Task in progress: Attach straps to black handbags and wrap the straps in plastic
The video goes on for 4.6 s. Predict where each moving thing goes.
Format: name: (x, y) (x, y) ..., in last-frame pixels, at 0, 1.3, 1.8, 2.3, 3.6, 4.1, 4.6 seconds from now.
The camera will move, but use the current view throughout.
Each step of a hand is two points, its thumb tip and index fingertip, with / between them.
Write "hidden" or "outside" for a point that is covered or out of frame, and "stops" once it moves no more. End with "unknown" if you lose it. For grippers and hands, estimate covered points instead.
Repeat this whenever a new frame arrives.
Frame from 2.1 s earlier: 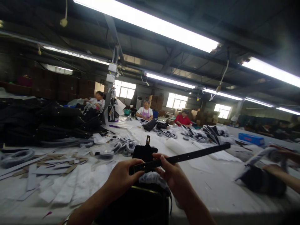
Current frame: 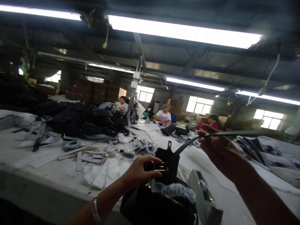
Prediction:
black handbag: (159, 203) hidden hidden (159, 203) (183, 209) stops
black leather strap: (211, 135) hidden hidden (126, 150) (156, 151) (170, 144) (186, 136)

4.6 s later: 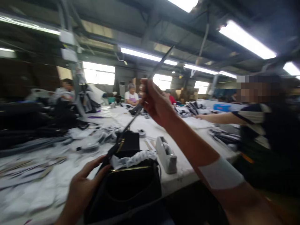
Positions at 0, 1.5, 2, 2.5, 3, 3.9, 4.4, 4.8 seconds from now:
black handbag: (129, 186) (130, 186) (131, 189) (132, 190) (131, 193) (131, 194) (123, 196) (125, 193)
black leather strap: (138, 109) (104, 170) (105, 171) (102, 174) (102, 176) (98, 177) (92, 174) (68, 194)
left hand: (109, 165)/(105, 158) (106, 174)/(105, 164) (107, 177)/(106, 165) (108, 178)/(107, 167) (108, 179)/(107, 168) (107, 175)/(106, 166) (95, 175)/(95, 167) outside
right hand: (144, 79)/(132, 80) (110, 159)/(119, 163) (112, 162)/(120, 165) (109, 165)/(116, 167) (110, 167)/(117, 170) (106, 168)/(115, 171) (97, 183)/(98, 170) (105, 171)/(106, 162)

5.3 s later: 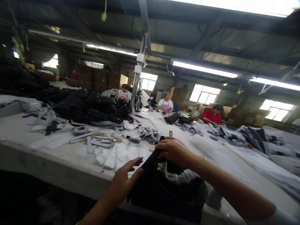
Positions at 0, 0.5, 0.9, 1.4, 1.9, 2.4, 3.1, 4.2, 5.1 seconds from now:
black handbag: (168, 195) (170, 188) (166, 189) (165, 191) (164, 194) (163, 194) (163, 195) stops
black leather strap: (148, 164) (155, 158) (154, 158) (156, 160) (157, 162) (158, 162) (158, 160) (158, 166) (160, 169)
left hand: (141, 169)/(143, 159) (152, 164)/(152, 161) (150, 162)/(152, 161) (153, 163)/(153, 165) (152, 165)/(153, 165) (154, 165)/(155, 164) (153, 164)/(153, 162) (152, 173)/(152, 169) (153, 176)/(153, 172)
right hand: (159, 156)/(156, 152) (169, 155)/(164, 152) (156, 167)/(155, 161) (154, 168)/(157, 172) (156, 167)/(156, 173) (155, 168)/(153, 168) (155, 167)/(154, 168) (154, 174)/(151, 168) (156, 177)/(152, 174)

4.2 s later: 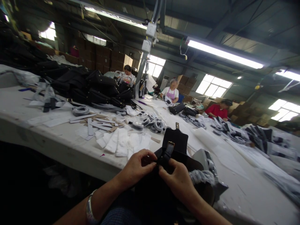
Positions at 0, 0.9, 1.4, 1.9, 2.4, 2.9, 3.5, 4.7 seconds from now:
black handbag: (168, 191) (167, 191) (167, 190) (167, 190) (172, 187) (182, 191) (194, 179) (194, 173)
black leather strap: (164, 157) (165, 161) (165, 163) (165, 163) (166, 157) (162, 158) (180, 151) hidden
left hand: (156, 164)/(156, 160) (157, 168)/(157, 163) (158, 170)/(156, 164) (157, 171)/(157, 167) (158, 159)/(158, 156) (176, 158)/(177, 149) (193, 140)/(188, 150) (208, 133)/(203, 140)
right hand: (159, 166)/(156, 159) (161, 169)/(156, 165) (160, 170)/(155, 163) (160, 172)/(156, 167) (162, 172)/(160, 172) (206, 189)/(202, 175) (233, 118)/(229, 113) (183, 150)/(184, 138)

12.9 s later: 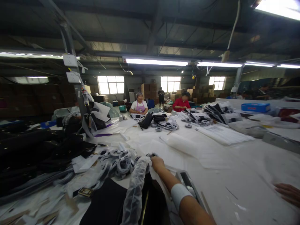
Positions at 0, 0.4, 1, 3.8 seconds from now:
coiled plastic-wrapped strap: (152, 156) (162, 145) (151, 210) outside
right hand: (149, 160)/(150, 157) (160, 152)/(161, 146) outside/(146, 215) (168, 201)/(170, 198)

